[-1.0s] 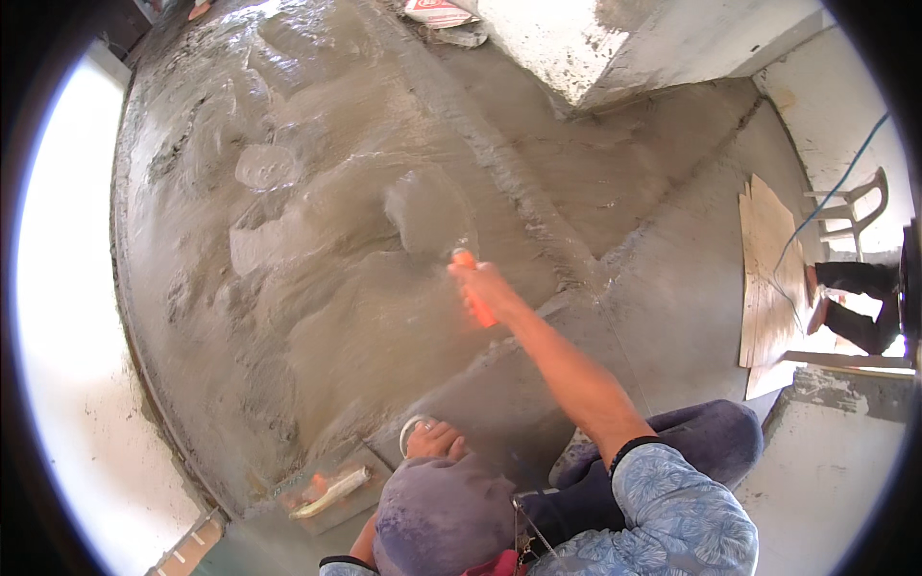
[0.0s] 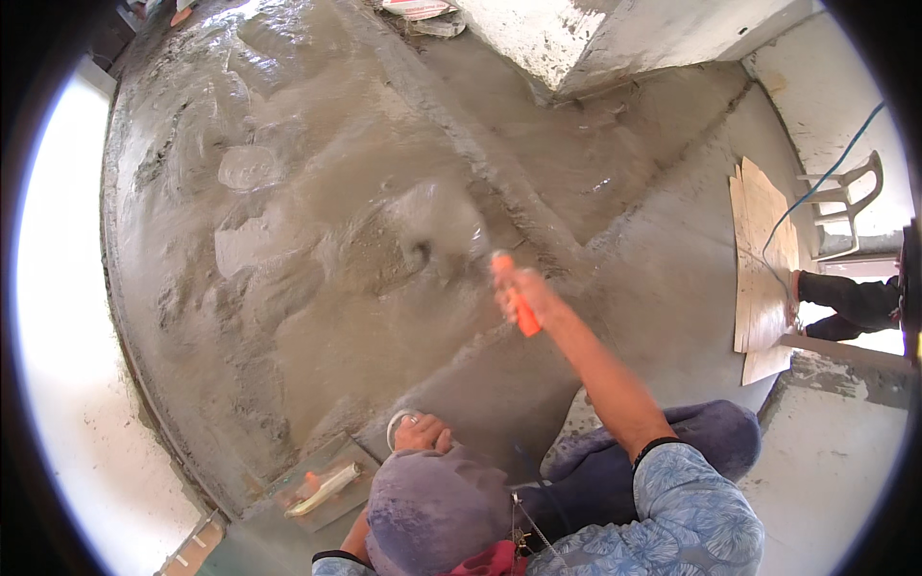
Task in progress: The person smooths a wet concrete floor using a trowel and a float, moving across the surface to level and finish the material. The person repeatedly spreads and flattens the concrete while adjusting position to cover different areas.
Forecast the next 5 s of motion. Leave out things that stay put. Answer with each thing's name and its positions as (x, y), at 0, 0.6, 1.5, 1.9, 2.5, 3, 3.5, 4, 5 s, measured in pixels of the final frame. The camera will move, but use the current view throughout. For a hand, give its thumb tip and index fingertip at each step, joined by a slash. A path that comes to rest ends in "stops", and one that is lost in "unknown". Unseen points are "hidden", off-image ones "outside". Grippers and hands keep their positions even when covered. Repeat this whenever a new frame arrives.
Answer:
orange-handled trowel: (478, 251) (418, 339) (434, 300) (547, 194) (376, 257) (515, 174) (457, 244) (453, 275) (425, 345)
right hand: (497, 268)/(500, 283) (429, 351)/(442, 363) (443, 308)/(454, 321) (550, 207)/(547, 224) (380, 267)/(390, 283) (502, 189)/(501, 205) (461, 255)/(470, 271) (463, 285)/(471, 298) (446, 352)/(454, 362)

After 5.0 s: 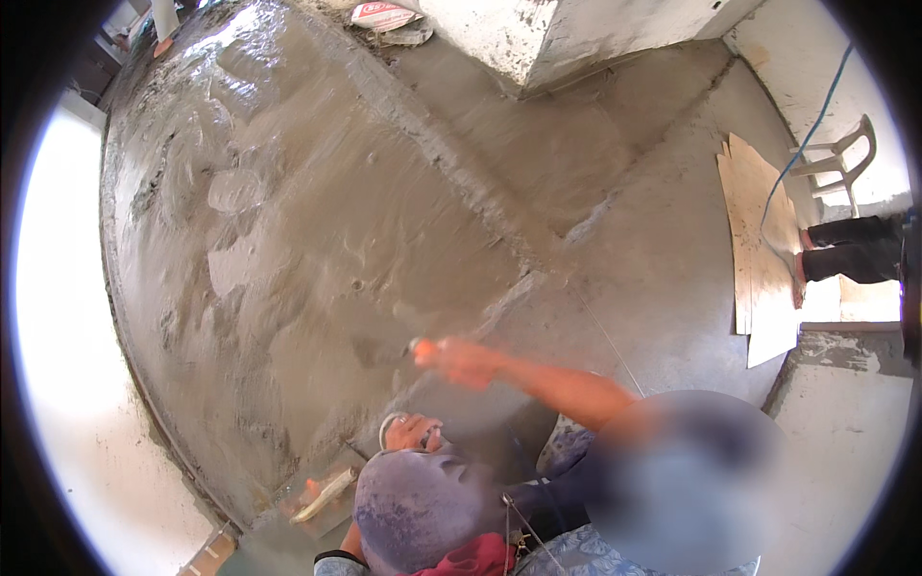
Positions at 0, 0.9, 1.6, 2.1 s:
orange-handled trowel: (406, 347) (412, 320) (498, 202) (429, 254)
right hand: (427, 353)/(436, 362) (432, 324)/(442, 334) (490, 229)/(493, 247) (435, 264)/(446, 279)

